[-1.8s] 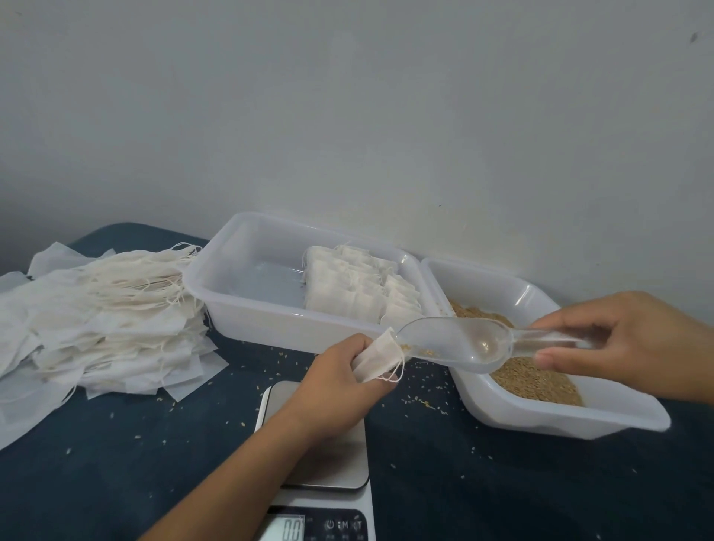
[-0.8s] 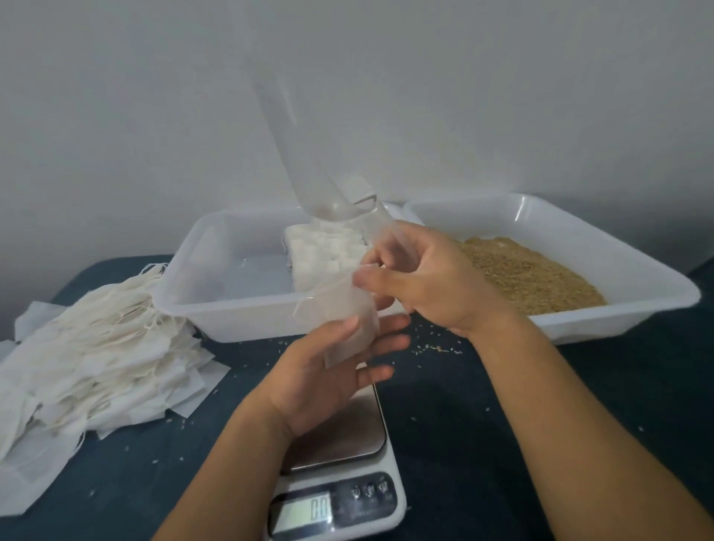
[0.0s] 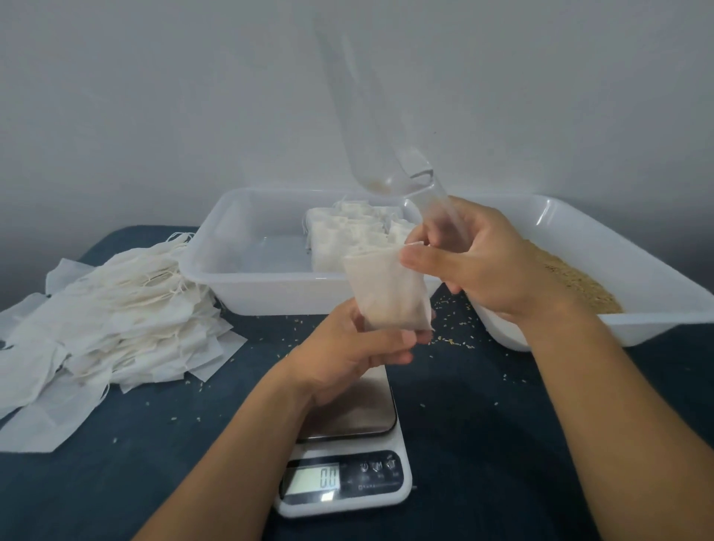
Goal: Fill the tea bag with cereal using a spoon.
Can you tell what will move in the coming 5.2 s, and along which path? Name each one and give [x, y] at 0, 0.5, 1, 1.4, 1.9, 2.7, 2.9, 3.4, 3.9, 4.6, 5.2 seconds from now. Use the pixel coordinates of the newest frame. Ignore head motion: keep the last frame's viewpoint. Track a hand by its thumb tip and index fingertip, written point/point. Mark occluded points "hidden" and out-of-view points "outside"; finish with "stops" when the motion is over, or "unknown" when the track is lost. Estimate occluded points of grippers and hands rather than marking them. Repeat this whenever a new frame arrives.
clear plastic scoop: [385, 156] [394, 195] [478, 268] [451, 267] [424, 249] [383, 197] [395, 204] [348, 251] [375, 240] [399, 234] [335, 259]
white drawstring tea bag: [388, 290] [377, 303] [367, 301] [373, 309] [367, 305] [369, 318] [369, 320] [339, 368] [337, 362] stops
left hand: [419, 334]/[426, 304] [409, 331]/[414, 312] [378, 315]/[371, 307] [374, 321]/[367, 318] [371, 319]/[368, 309] [404, 345]/[414, 319] [376, 327]/[371, 309] [322, 361]/[320, 352] [298, 323]/[295, 330] [262, 300]/[263, 312] [314, 331]/[304, 352]
right hand: [399, 252]/[438, 245] [426, 237]/[429, 246] [538, 274]/[519, 242] [503, 272]/[473, 233] [476, 230]/[439, 207] [383, 288]/[408, 286] [383, 293]/[413, 292] [361, 331]/[384, 330] [380, 299]/[391, 305] [401, 283]/[408, 285] [353, 323]/[367, 316]

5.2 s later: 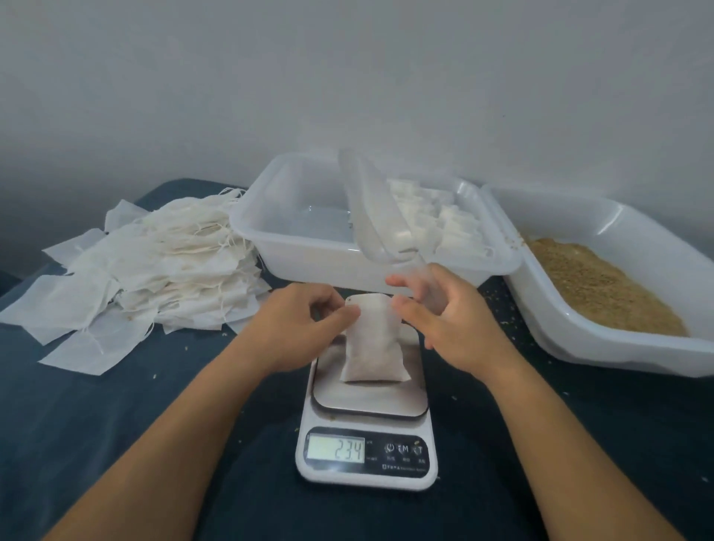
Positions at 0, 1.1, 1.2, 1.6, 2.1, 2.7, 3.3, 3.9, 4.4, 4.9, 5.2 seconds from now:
clear plastic scoop: [385, 234] [513, 182] [564, 203] [585, 285] [592, 251] [492, 266] [489, 256] [481, 251] [416, 205] [415, 226] [392, 247]
white drawstring tea bag: [373, 339] [369, 293] [375, 294] [374, 295] [375, 295] [366, 295] [371, 299] [367, 282] [373, 299] [385, 339] [375, 341]
left hand: [355, 305]/[341, 324] [385, 323]/[356, 324] [388, 325]/[361, 324] [386, 328]/[374, 326] [390, 329]/[370, 325] [376, 317]/[360, 318] [374, 322]/[354, 323] [379, 306]/[349, 317] [393, 334]/[373, 324] [371, 309]/[362, 319] [357, 298]/[345, 309]
right hand: [395, 302]/[409, 298] [544, 201]/[536, 189] [597, 218]/[591, 216] [594, 286]/[626, 301] [621, 259]/[625, 281] [554, 288]/[530, 254] [548, 265]/[522, 212] [506, 310]/[517, 308] [397, 283]/[416, 284] [405, 308]/[446, 320] [391, 314]/[415, 318]

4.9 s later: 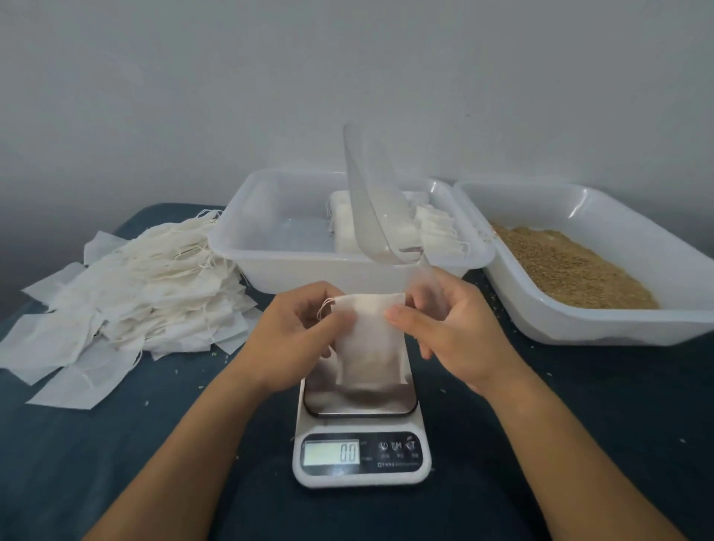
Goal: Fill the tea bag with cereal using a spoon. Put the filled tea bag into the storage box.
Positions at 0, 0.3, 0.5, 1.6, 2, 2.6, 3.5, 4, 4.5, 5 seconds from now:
clear plastic scoop: [385, 229] [368, 248] [401, 219] [443, 202] [434, 210] [443, 214] [444, 216] [439, 223] hidden hidden
white drawstring tea bag: [368, 340] [360, 343] [359, 341] [359, 341] [362, 341] [367, 196] [364, 238] hidden hidden hidden
left hand: [352, 313]/[346, 323] [339, 304]/[330, 315] [306, 278]/[304, 296] [329, 284]/[328, 294] [359, 308]/[358, 298] [360, 169]/[363, 172] [359, 228]/[363, 228] [333, 196]/[332, 181] unknown
right hand: [385, 308]/[424, 316] [373, 315]/[398, 317] [396, 285]/[415, 293] [437, 259]/[443, 261] [437, 260]/[445, 260] [456, 252]/[462, 248] [456, 254]/[463, 251] [458, 253]/[468, 244] unknown

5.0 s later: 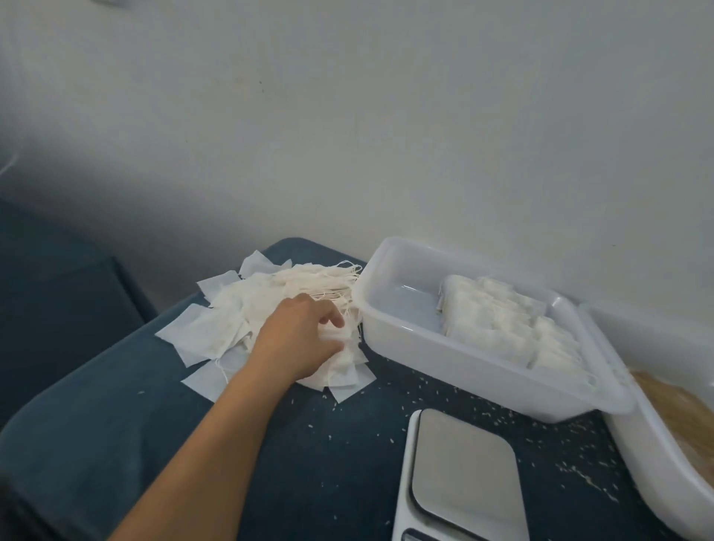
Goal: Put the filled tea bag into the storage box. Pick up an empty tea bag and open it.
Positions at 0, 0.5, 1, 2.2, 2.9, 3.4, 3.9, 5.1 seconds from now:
white drawstring tea bag: hidden hidden hidden [505, 398] [498, 407] [515, 416] [562, 425] [571, 458]

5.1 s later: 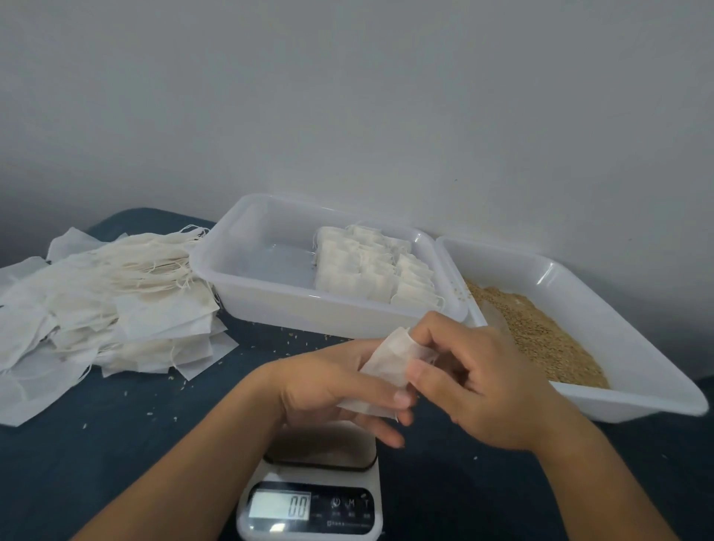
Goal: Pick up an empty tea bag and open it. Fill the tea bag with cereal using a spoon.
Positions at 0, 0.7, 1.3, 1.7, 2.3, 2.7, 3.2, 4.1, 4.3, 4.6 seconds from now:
clear plastic scoop: [496, 320] [496, 320] [505, 328] [568, 344] [514, 330] [526, 313] [507, 281] [458, 320] stops
white drawstring tea bag: [385, 371] [399, 352] [402, 351] [402, 354] [394, 346] [384, 330] [373, 320] [384, 340] stops
left hand: [414, 404]/[435, 383] [420, 388]/[416, 361] [419, 382]/[433, 358] [419, 383]/[419, 366] [416, 377]/[422, 355] [406, 358]/[407, 334] [393, 343]/[384, 324] [395, 355]/[395, 330] [396, 357]/[396, 333] [397, 356]/[394, 339]
right hand: [406, 366]/[414, 370] [505, 328]/[519, 320] [508, 336]/[527, 355] [596, 339]/[613, 339] [510, 330]/[519, 335] [544, 325]/[570, 356] [530, 302]/[529, 319] [527, 334]/[517, 325] [519, 338]/[521, 328] [522, 331]/[525, 324]

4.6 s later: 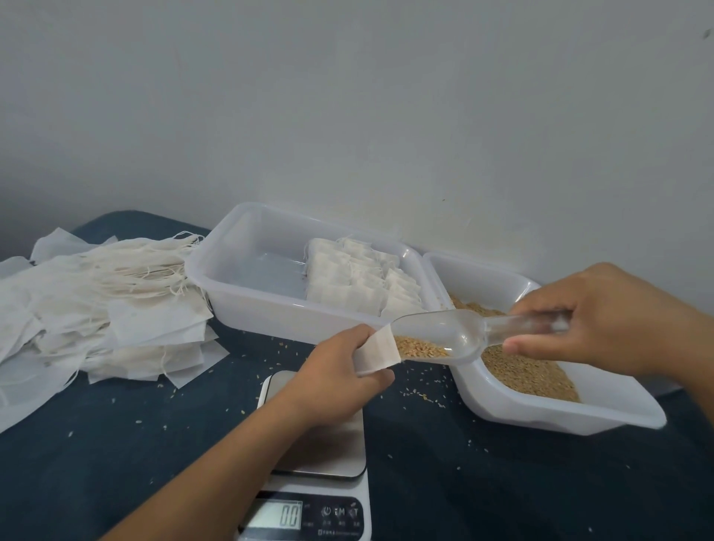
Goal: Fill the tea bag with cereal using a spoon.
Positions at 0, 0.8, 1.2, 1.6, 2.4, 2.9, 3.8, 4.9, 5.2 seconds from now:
clear plastic scoop: [463, 336] [468, 333] [477, 317] [382, 263] [407, 239] [387, 286] [400, 290] [294, 312] [288, 322]
white drawstring tea bag: [376, 351] [376, 350] [370, 338] [359, 347] [373, 335] [352, 373] [315, 401] stops
left hand: [388, 368]/[385, 351] [388, 368]/[384, 351] [389, 358]/[383, 341] [388, 363]/[401, 347] [378, 320]/[403, 331] [353, 358]/[351, 353] [270, 319]/[269, 313] [277, 330]/[274, 339] [278, 329]/[273, 337]
right hand: [509, 347]/[510, 341] [513, 344]/[511, 328] [507, 365]/[519, 350] [385, 331]/[393, 323] [398, 307]/[417, 314] [377, 350]/[407, 362] [388, 330]/[400, 343] [316, 361]/[339, 360] [316, 365]/[339, 362]

